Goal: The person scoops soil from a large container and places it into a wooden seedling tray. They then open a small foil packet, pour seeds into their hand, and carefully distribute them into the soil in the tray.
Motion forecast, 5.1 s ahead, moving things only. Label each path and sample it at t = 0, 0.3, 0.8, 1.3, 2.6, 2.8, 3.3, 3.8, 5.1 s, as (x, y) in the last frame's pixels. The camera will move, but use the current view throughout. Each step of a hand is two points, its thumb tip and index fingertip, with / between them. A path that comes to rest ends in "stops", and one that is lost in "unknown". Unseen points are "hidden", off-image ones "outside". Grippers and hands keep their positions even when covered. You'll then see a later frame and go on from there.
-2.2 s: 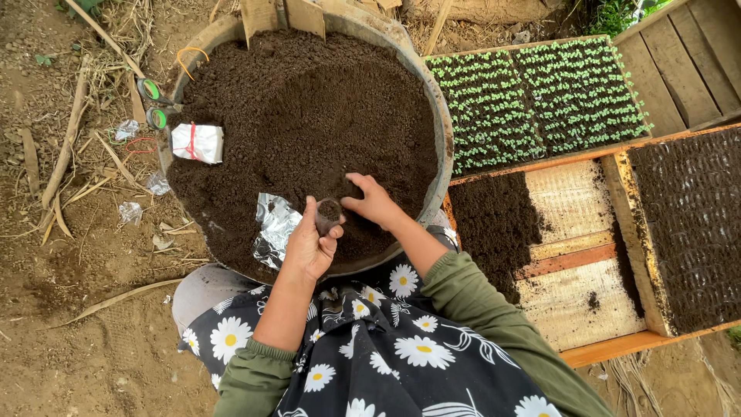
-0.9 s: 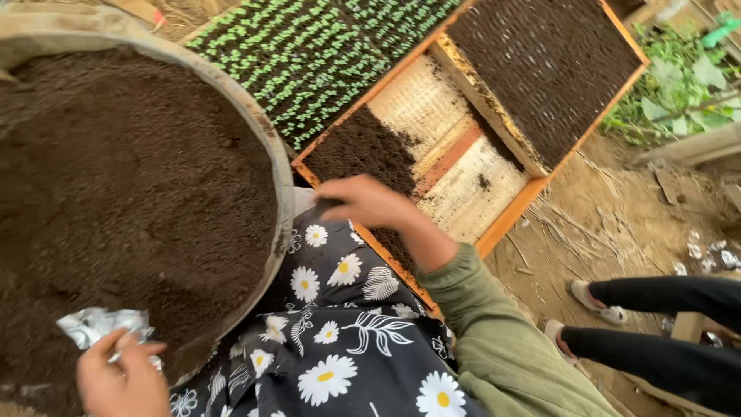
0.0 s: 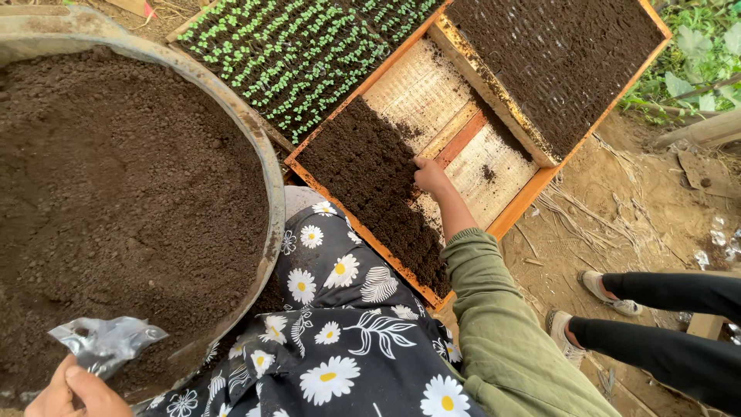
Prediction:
small plastic seedling bag: (110, 345) (112, 333) (155, 304) (156, 322) (146, 325) (151, 318) (138, 313) (143, 313) (434, 154)
left hand: (68, 371)/(71, 358) (88, 351)/(86, 333) (147, 310)/(149, 306) (120, 318)/(151, 302) (143, 327)/(125, 314) (111, 316)/(129, 299) (101, 306)/(129, 301) (102, 303)/(134, 298) (128, 344)/(93, 349)
right hand: (422, 177)/(416, 159) (322, 167)/(316, 162) (167, 289)/(176, 292) (160, 297)/(151, 299) (162, 300)/(152, 298) (126, 297)/(117, 294) (158, 275)/(135, 251) (126, 320)/(85, 318) (431, 159)/(431, 145)

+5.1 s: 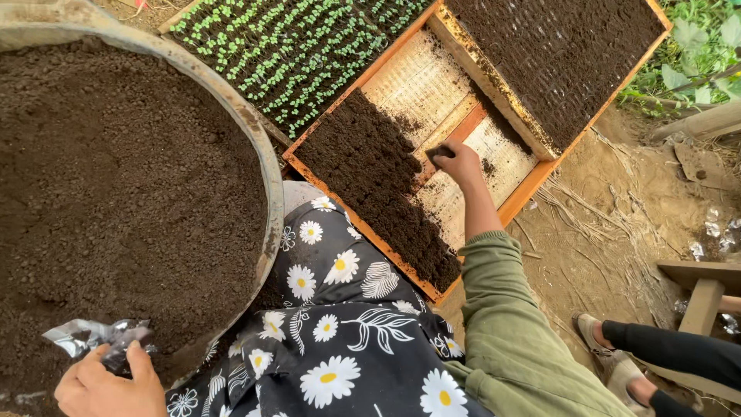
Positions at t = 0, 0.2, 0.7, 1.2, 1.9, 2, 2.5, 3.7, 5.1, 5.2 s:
small plastic seedling bag: (440, 154) (424, 156) hidden hidden hidden hidden hidden hidden hidden hidden
small plastic seedling bag: (119, 342) (119, 335) (109, 333) (68, 351) (108, 334) (119, 326) (146, 286) (140, 318) (160, 302) (155, 303)
left hand: (135, 350)/(100, 356) (126, 347)/(111, 351) (97, 349)/(96, 341) (27, 391)/(31, 372) (68, 368)/(78, 350) (80, 356)/(90, 338) (88, 344)/(80, 331) (134, 316)/(135, 313) (125, 304)/(157, 277) (118, 303)/(149, 279)
right hand: (437, 160)/(437, 145) (428, 159)/(422, 149) (299, 139)/(298, 129) (65, 273)/(84, 260) (158, 278)/(158, 270) (142, 315)/(141, 287) (170, 269)/(178, 286) (167, 232)/(203, 196) (168, 250)/(165, 206) (169, 254)/(163, 219)

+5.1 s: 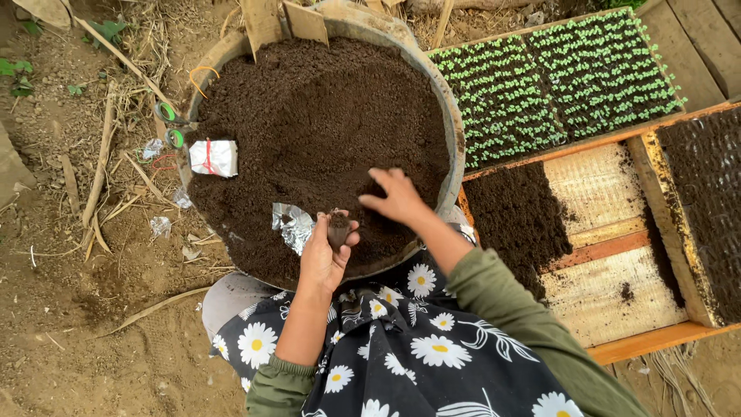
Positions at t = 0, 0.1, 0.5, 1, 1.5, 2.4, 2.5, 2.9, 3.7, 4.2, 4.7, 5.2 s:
small plastic seedling bag: (338, 229) (337, 227) (335, 226) (353, 235) (523, 240) (554, 272) hidden hidden hidden hidden hidden hidden
small plastic seedling bag: hidden hidden hidden hidden hidden (308, 232) (307, 230) (310, 223) (341, 223) (341, 222) (335, 221) (335, 219)
left hand: (322, 216)/(345, 212) (320, 213)/(343, 210) (319, 208)/(333, 212) (344, 203)/(354, 224) (324, 228)/(324, 217) (299, 234)/(295, 231) (295, 233)/(293, 230) (300, 227)/(298, 224) (327, 218)/(335, 218) (327, 219)/(345, 221) (334, 218)/(351, 235) (331, 223)/(345, 222)
right hand: (359, 199)/(371, 170) (358, 202)/(364, 178) (354, 214)/(339, 199) (356, 255)/(336, 225) (514, 251)/(510, 240) (555, 275)/(551, 258) (550, 253)/(549, 242) (350, 261)/(352, 220) (356, 215)/(353, 218) (351, 211)/(345, 208) (353, 214)/(342, 211) (351, 218)/(345, 212)

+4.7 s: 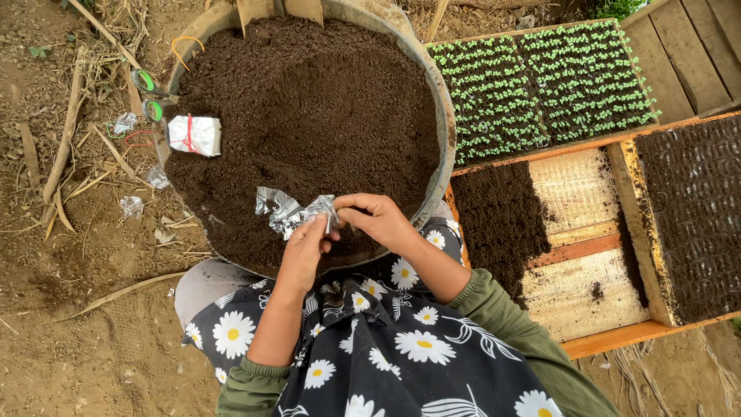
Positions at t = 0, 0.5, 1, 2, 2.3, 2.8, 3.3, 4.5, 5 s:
small plastic seedling bag: (323, 213) (324, 211) (331, 220) (329, 204) (328, 203) (326, 211) (319, 208) (553, 240) (536, 268)
left hand: (323, 210)/(339, 228) (320, 215)/(334, 215) (317, 215)/(337, 227) (339, 208)/(336, 205) (344, 213)/(340, 204) (310, 195)/(328, 195) (303, 192)/(318, 196) (291, 218)/(277, 209) (283, 219)/(277, 215)
right hand: (343, 207)/(331, 202) (341, 210)/(335, 204) (349, 210)/(337, 208) (342, 143)/(343, 143) (325, 165)/(319, 165) (338, 186)/(339, 172) (347, 200)/(340, 180) (538, 243)/(538, 237) (534, 272)/(536, 258)

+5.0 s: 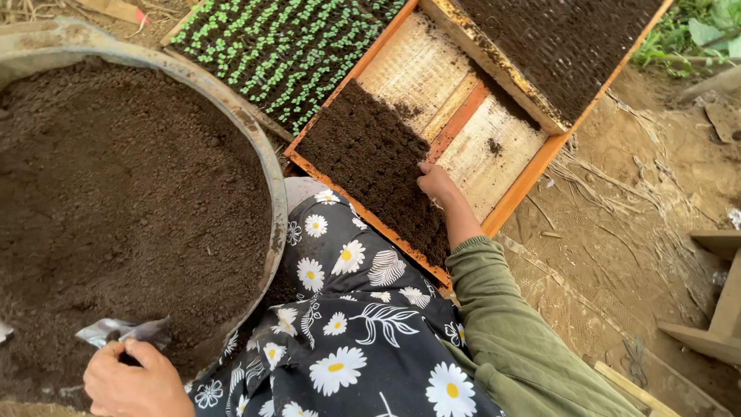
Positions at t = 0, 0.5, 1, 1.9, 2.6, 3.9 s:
small plastic seedling bag: (141, 335) (142, 319) (145, 314) (161, 316) (146, 319) (154, 327)
left hand: (128, 346)/(119, 348) (123, 336)/(93, 333) (125, 335)/(111, 323) (135, 318)/(164, 320) (132, 327)/(132, 319) (111, 329)/(133, 306)
right hand: (421, 182)/(419, 165) (224, 298)/(203, 243) (156, 296)/(156, 276) (157, 306)/(152, 312) (107, 247)/(129, 228) (163, 257)/(169, 221)

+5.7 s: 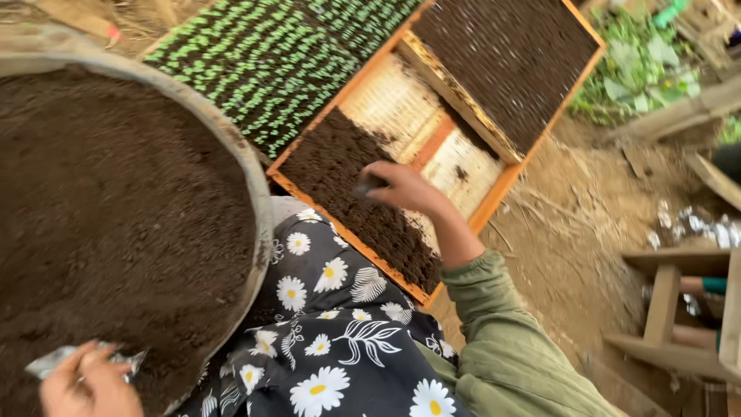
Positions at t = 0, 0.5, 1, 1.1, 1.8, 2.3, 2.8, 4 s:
small plastic seedling bag: (368, 186) (413, 186) (398, 184) hidden hidden hidden hidden hidden
small plastic seedling bag: hidden hidden hidden (84, 353) (131, 321) (135, 330) (118, 324) (99, 328)
right hand: (370, 197)/(361, 190) (407, 197)/(407, 181) (392, 186)/(391, 174) (356, 178)/(355, 164) (140, 308)/(150, 315) (140, 309)/(123, 311) (129, 262)/(162, 247) (105, 313)/(79, 333)

